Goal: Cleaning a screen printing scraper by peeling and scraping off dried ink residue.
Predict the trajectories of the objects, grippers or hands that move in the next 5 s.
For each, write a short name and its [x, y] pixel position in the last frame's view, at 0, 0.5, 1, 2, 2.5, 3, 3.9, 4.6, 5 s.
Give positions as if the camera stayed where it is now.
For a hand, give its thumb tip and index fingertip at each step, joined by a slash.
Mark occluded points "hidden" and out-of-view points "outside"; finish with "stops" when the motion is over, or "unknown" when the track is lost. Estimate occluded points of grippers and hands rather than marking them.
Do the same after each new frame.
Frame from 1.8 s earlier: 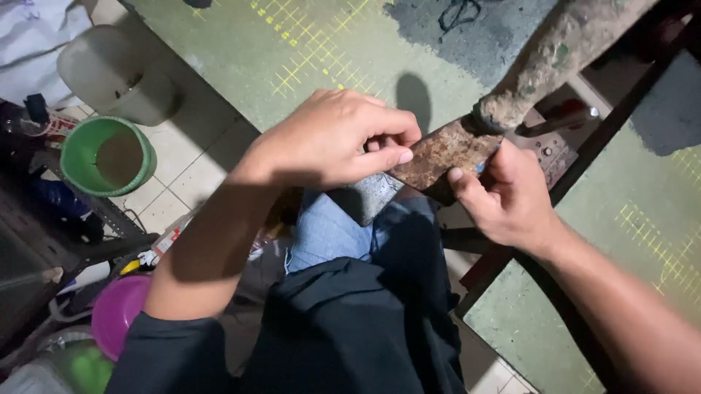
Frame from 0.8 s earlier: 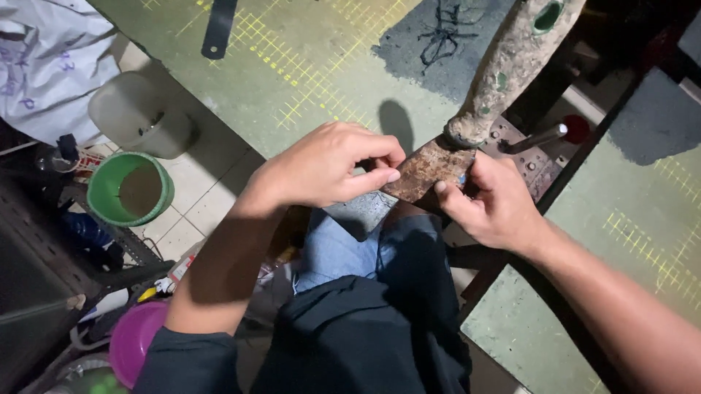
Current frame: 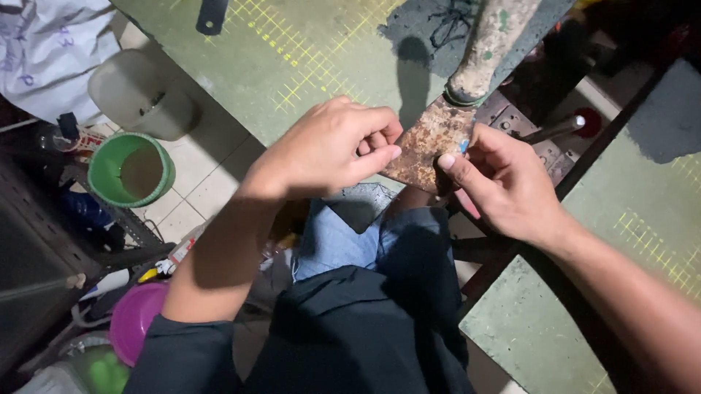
rusty metal scraper with crusted green handle: [458, 105] [445, 124] [444, 124] [454, 117] [457, 129] [458, 138] [414, 98] [417, 112] [419, 92]
left hand: [392, 152]/[391, 153] [381, 164]/[377, 167] [377, 163]/[372, 168] [390, 161]/[387, 158] [390, 166]/[379, 167] [391, 168]/[382, 168] [368, 155]/[362, 155] [365, 161]/[351, 164] [373, 159]/[364, 160]
right hand: [435, 153]/[442, 166] [435, 167]/[446, 177] [429, 166]/[448, 179] [436, 174]/[443, 173] [435, 178]/[472, 182] [432, 186]/[442, 186] [409, 156]/[416, 158] [411, 163]/[437, 168] [419, 154]/[437, 173]

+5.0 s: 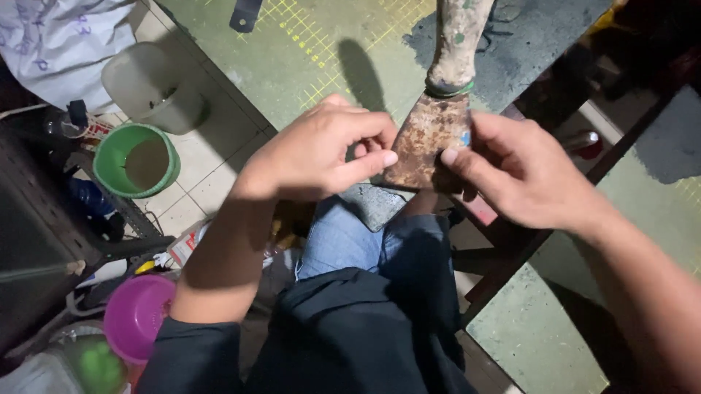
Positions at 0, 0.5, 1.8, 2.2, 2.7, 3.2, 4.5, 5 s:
rusty metal scraper with crusted green handle: [446, 98] [427, 110] [449, 53] [441, 100] [391, 113] [387, 124] stops
left hand: [396, 159]/[386, 160] [372, 156]/[369, 152] [394, 126]/[382, 143] [392, 139]/[383, 148] [366, 157]/[359, 146] [363, 159]/[337, 159] [376, 145]/[335, 152] [373, 151]/[335, 155]
right hand: [442, 157]/[457, 177] [417, 161]/[440, 171] [493, 130]/[470, 75] outside/[457, 14] outside/[387, 15] outside/[378, 33] outside/[378, 26] outside/[410, 50]

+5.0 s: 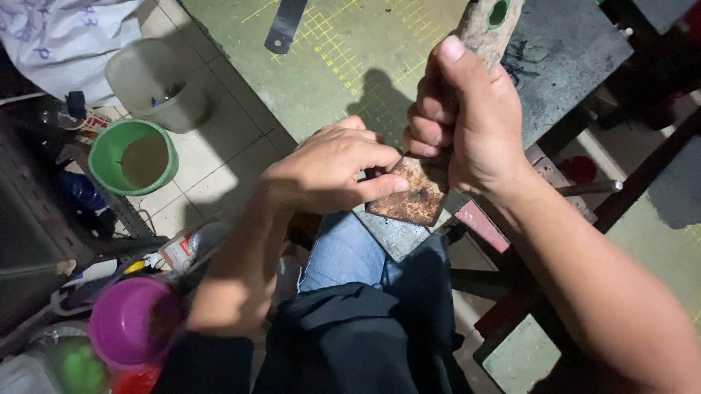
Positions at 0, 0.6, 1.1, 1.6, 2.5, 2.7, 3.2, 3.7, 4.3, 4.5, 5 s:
rusty metal scraper with crusted green handle: [425, 160] [374, 145] [375, 153] [373, 163] [382, 158] [376, 149] [378, 155] [383, 153] [373, 171] [376, 175] [404, 156]
left hand: [404, 185]/[363, 184] [370, 173]/[343, 172] [366, 182]/[331, 192] [363, 192]/[330, 195] [379, 190]/[350, 196] [369, 174]/[338, 191] [370, 181]/[348, 198] [373, 174]/[353, 202] [362, 200]/[326, 210] [364, 199]/[325, 209] [384, 191]/[347, 198]
right hand: [445, 43]/[461, 100] outside/[335, 68] [350, 23]/[331, 85] [352, 45]/[338, 107] [354, 20]/[352, 91] [342, 5]/[337, 74] [335, 21]/[336, 90] [352, 19]/[346, 89] [344, 44]/[337, 111] [347, 34]/[336, 108] [413, 17]/[381, 79]

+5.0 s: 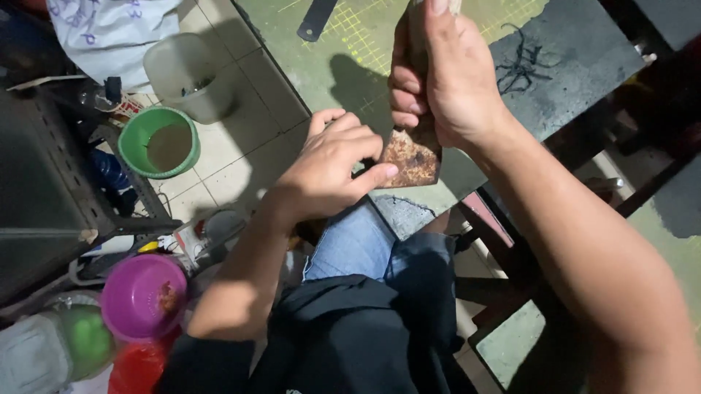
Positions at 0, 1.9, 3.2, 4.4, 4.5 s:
rusty metal scraper with crusted green handle: [417, 130] hidden [500, 160] [488, 151] [477, 160]
left hand: [396, 167]/[361, 173] [403, 223]/[428, 180] [452, 186]/[436, 193] [452, 166]/[449, 163] [454, 172]/[431, 177]

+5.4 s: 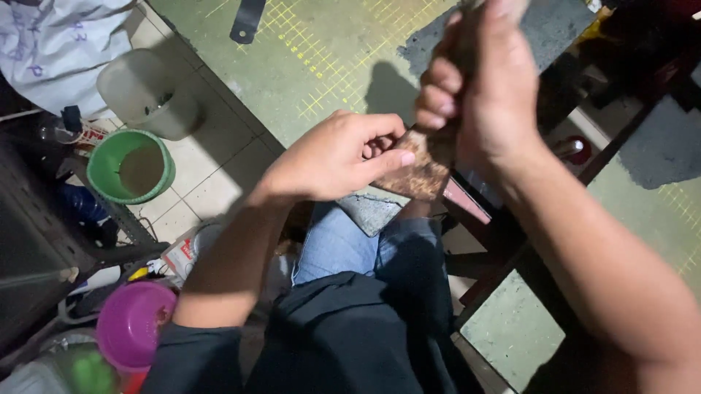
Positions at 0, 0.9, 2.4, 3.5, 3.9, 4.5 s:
rusty metal scraper with crusted green handle: [436, 134] [410, 143] [458, 145] [444, 152] [443, 152] [439, 141]
left hand: [409, 159]/[401, 160] [391, 162]/[370, 170] [421, 174]/[418, 165] [413, 176]/[402, 171] [413, 174]/[403, 171] [408, 167]/[403, 161]
right hand: [505, 3]/[451, 44] [454, 17]/[422, 74] [528, 14]/[475, 64] [504, 24]/[462, 72] [519, 31]/[462, 65] [523, 8]/[463, 46]

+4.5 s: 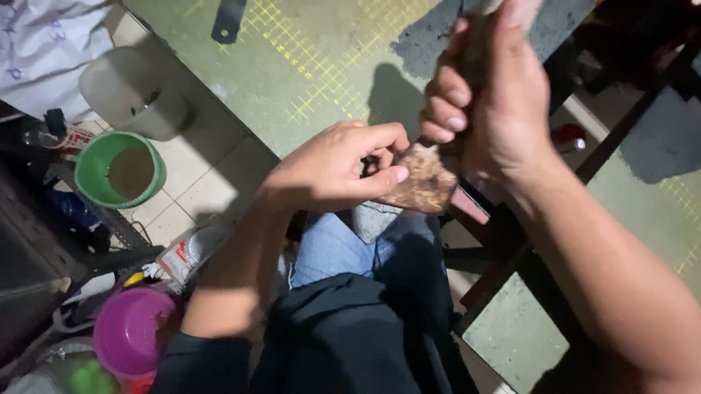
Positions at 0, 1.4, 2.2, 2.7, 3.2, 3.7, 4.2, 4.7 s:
rusty metal scraper with crusted green handle: [438, 147] [451, 130] [447, 133] [453, 132] [460, 143] [458, 144] [461, 149] [458, 155]
left hand: [406, 174]/[401, 166] [413, 187]/[388, 179] [396, 183]/[393, 184] [396, 183]/[395, 181] [398, 184]/[395, 186] [398, 190]/[395, 193] [399, 187]/[399, 194] [397, 190]/[398, 198]
right hand: [529, 6]/[462, 44] [437, 186]/[438, 183] [424, 181]/[445, 199] [428, 181]/[449, 198] [431, 187]/[449, 203] [425, 189]/[453, 208] [427, 184]/[454, 206] [425, 181]/[451, 206]

